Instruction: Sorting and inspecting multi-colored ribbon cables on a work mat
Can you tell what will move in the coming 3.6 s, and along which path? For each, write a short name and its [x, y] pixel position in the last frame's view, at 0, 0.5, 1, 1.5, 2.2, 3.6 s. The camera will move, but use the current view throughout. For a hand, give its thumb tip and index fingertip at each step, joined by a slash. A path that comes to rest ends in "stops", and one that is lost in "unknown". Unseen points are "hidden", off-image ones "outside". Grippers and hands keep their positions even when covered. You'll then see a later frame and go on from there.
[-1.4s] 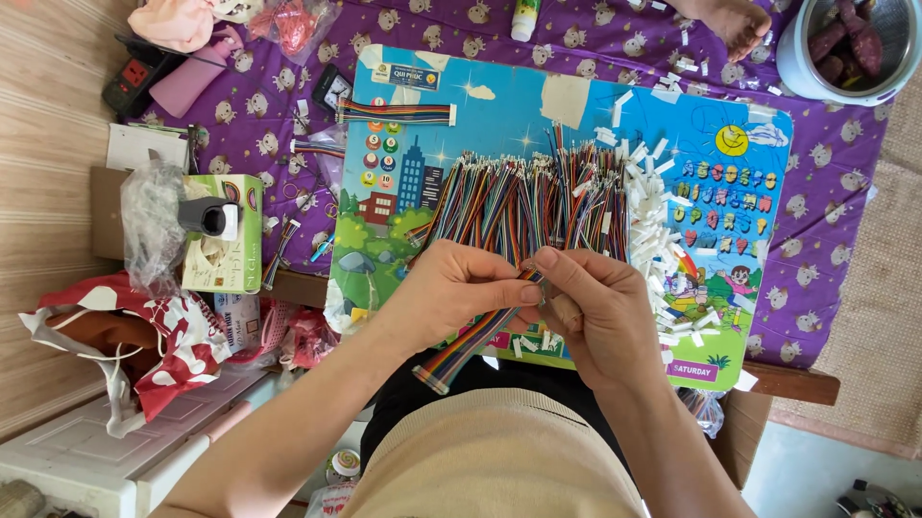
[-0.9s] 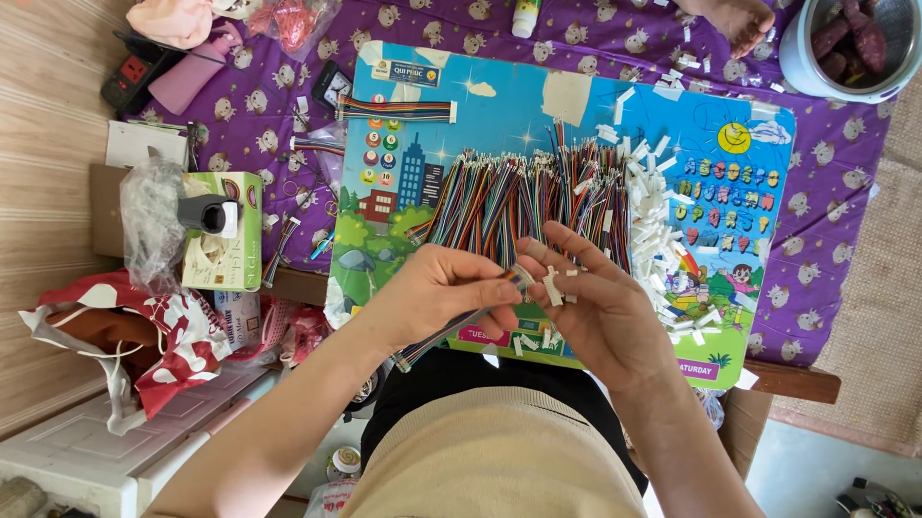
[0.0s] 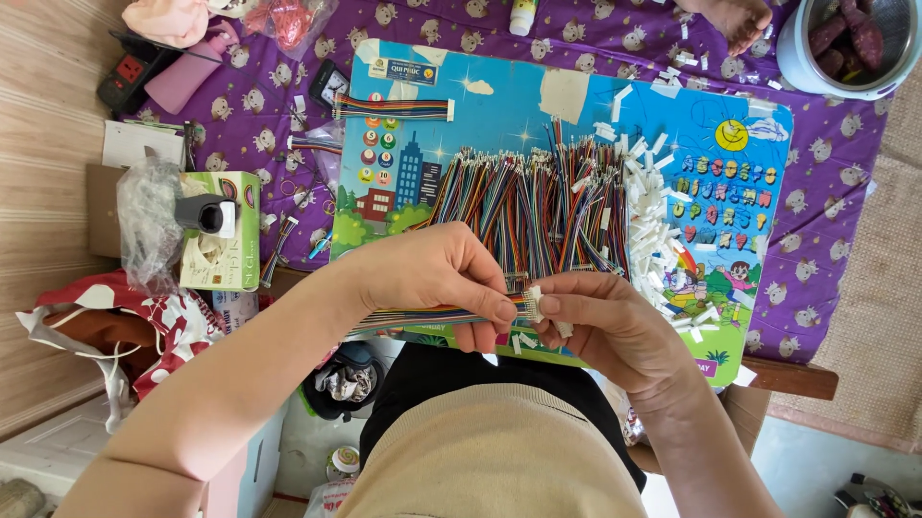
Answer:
multi-colored ribbon cable: [432, 315] [432, 313] [434, 311] [432, 307] [434, 313] [534, 252]
left hand: [512, 319]/[511, 327] [509, 317]/[505, 330] [511, 320]/[514, 326] [508, 319]/[511, 327] [512, 308]/[509, 322] [479, 177]/[480, 190]
right hand: [551, 309]/[532, 290] [551, 311]/[533, 292] [547, 312]/[530, 295] [544, 311]/[531, 295] [526, 301]/[524, 288] [545, 250]/[538, 237]

